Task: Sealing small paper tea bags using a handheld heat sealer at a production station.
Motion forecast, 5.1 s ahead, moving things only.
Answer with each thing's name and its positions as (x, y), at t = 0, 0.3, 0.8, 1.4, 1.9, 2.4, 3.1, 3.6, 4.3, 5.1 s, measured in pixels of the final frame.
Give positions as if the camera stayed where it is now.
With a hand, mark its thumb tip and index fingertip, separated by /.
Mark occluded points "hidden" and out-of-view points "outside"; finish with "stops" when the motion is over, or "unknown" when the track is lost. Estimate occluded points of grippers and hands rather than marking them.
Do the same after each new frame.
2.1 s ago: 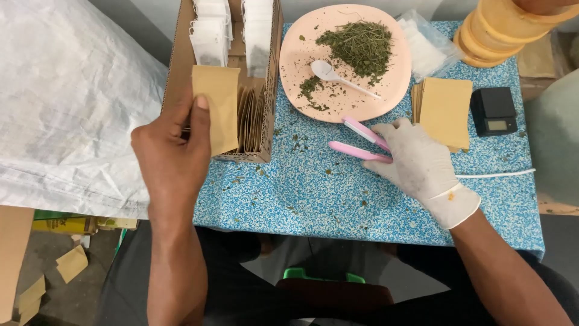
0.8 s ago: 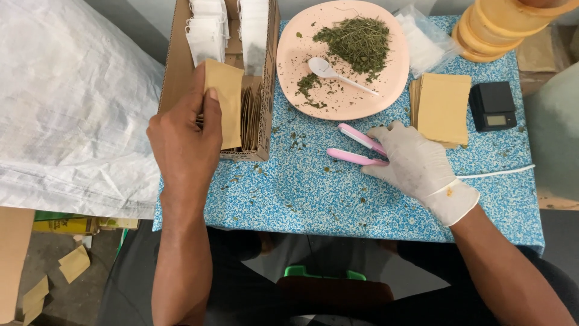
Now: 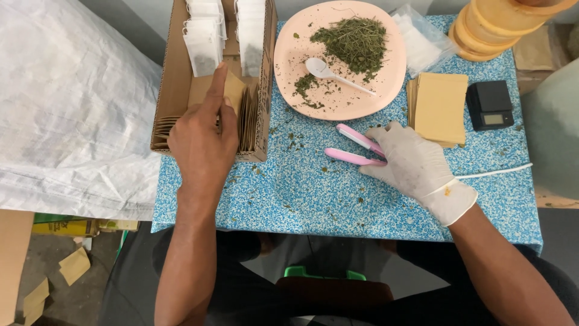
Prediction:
left hand: (224, 104)/(222, 68) (232, 107)/(230, 66) (258, 110)/(235, 69) (262, 115)/(237, 73) (265, 118)/(233, 73) (271, 121)/(237, 75) (272, 123)/(236, 73) (269, 111)/(237, 62) (338, 149)/(336, 117) (332, 146)/(326, 128)
right hand: (359, 168)/(371, 139) (363, 170)/(369, 136) (358, 170)/(372, 141) (359, 168)/(372, 142) (359, 168)/(373, 141) (359, 168)/(374, 142) (359, 167)/(373, 142) (360, 167)/(373, 144) (359, 170)/(368, 135) (341, 166)/(363, 128)

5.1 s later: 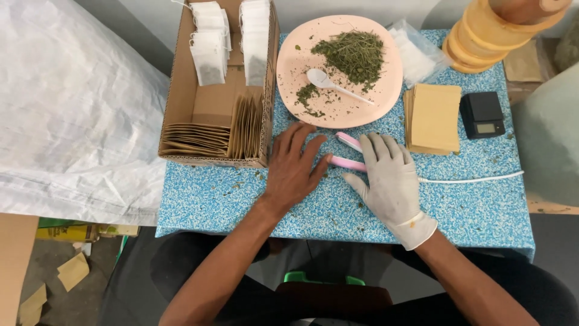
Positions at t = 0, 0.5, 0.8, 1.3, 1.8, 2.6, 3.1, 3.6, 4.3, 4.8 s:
white paper tea bag: (256, 60) (256, 60) (256, 60) (256, 60) (256, 60) (253, 60) (230, 26) (301, 82) (328, 150) (335, 150)
left hand: (332, 154)/(326, 137) (331, 154)/(323, 142) (324, 153)/(320, 145) (270, 120)/(273, 129) (246, 62)/(238, 65) (240, 54)/(239, 51) (223, 29)/(217, 34) (278, 99)/(281, 90) (312, 151)/(312, 148) (329, 158)/(330, 155)
right hand: (340, 173)/(362, 137) (344, 171)/(366, 135) (347, 170)/(366, 134) (349, 170)/(366, 136) (348, 170)/(367, 137) (348, 169)/(366, 137) (351, 167)/(368, 132) (372, 136)/(378, 115) (375, 121)/(368, 116) (337, 127)/(330, 116)

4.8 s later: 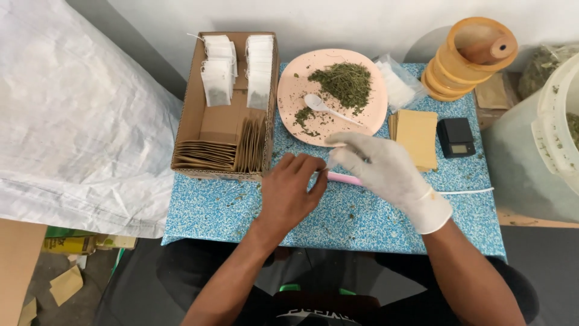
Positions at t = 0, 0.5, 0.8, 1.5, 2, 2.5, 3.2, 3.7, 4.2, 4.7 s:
pink handheld heat sealer: (358, 177) (358, 177) (358, 177) (358, 177) (357, 171) (371, 170) (361, 176) (348, 176) stops
white paper tea bag: (329, 164) (337, 165) (338, 182) (319, 172) (306, 167) (308, 168) (326, 178) stops
left hand: (324, 171)/(325, 168) (309, 168)/(298, 168) (335, 200)/(330, 162) (320, 179)/(305, 138) (308, 174)/(289, 140) (310, 174)/(292, 141) (328, 186)/(320, 152) stops
right hand: (331, 144)/(325, 134) (345, 163)/(323, 120) (345, 170)/(324, 106) (350, 155)/(353, 116) (354, 192)/(362, 155) (370, 188)/(372, 160) (359, 191)/(356, 165) (348, 186)/(346, 167) (344, 184)/(340, 166) (346, 183)/(341, 164)

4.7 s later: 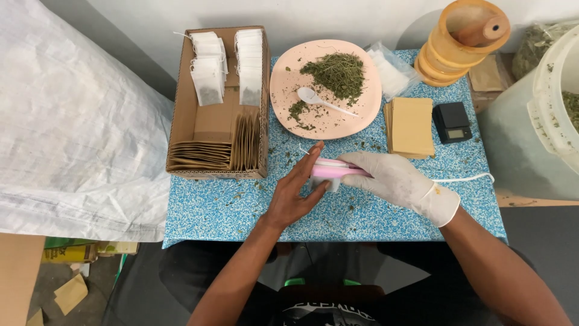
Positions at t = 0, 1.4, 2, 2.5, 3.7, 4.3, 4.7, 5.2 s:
pink handheld heat sealer: (342, 169) (335, 170) (333, 166) stops
white paper tea bag: (326, 177) (322, 177) (322, 175) (320, 176) (319, 177) (318, 175) stops
left hand: (329, 183)/(318, 148) (318, 176)/(298, 137) (319, 174)/(318, 156) (321, 176)/(318, 155) (324, 179)/(319, 151) (321, 174)/(320, 158) (320, 172)/(323, 162) (320, 171)/(317, 166)
right hand: (344, 177)/(338, 158) (339, 176)/(333, 157) (338, 174)/(331, 153) (336, 172)/(329, 154) (335, 173)/(327, 152) (333, 171)/(328, 152) stops

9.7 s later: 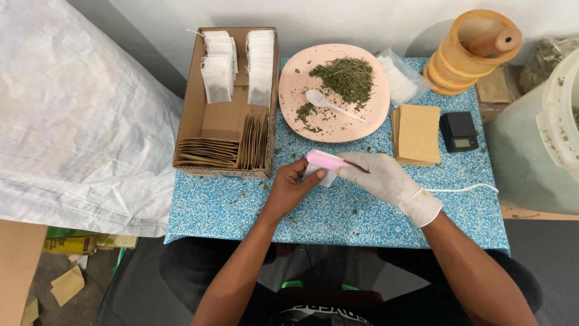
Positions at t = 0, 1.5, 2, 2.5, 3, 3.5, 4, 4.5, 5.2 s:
pink handheld heat sealer: (337, 163) (342, 150) stops
white paper tea bag: (320, 173) (324, 156) stops
left hand: (328, 171)/(325, 177) (328, 154)/(331, 153) (334, 152)/(330, 158) (332, 152)/(324, 164) (328, 153)/(331, 154) stops
right hand: (334, 170)/(335, 158) (342, 161)/(345, 141) (342, 158)/(347, 139) (343, 159)/(347, 141) (343, 159)/(347, 141) (342, 157)/(344, 142) (347, 154)/(346, 145) (346, 153)/(340, 148) (345, 154)/(340, 148)

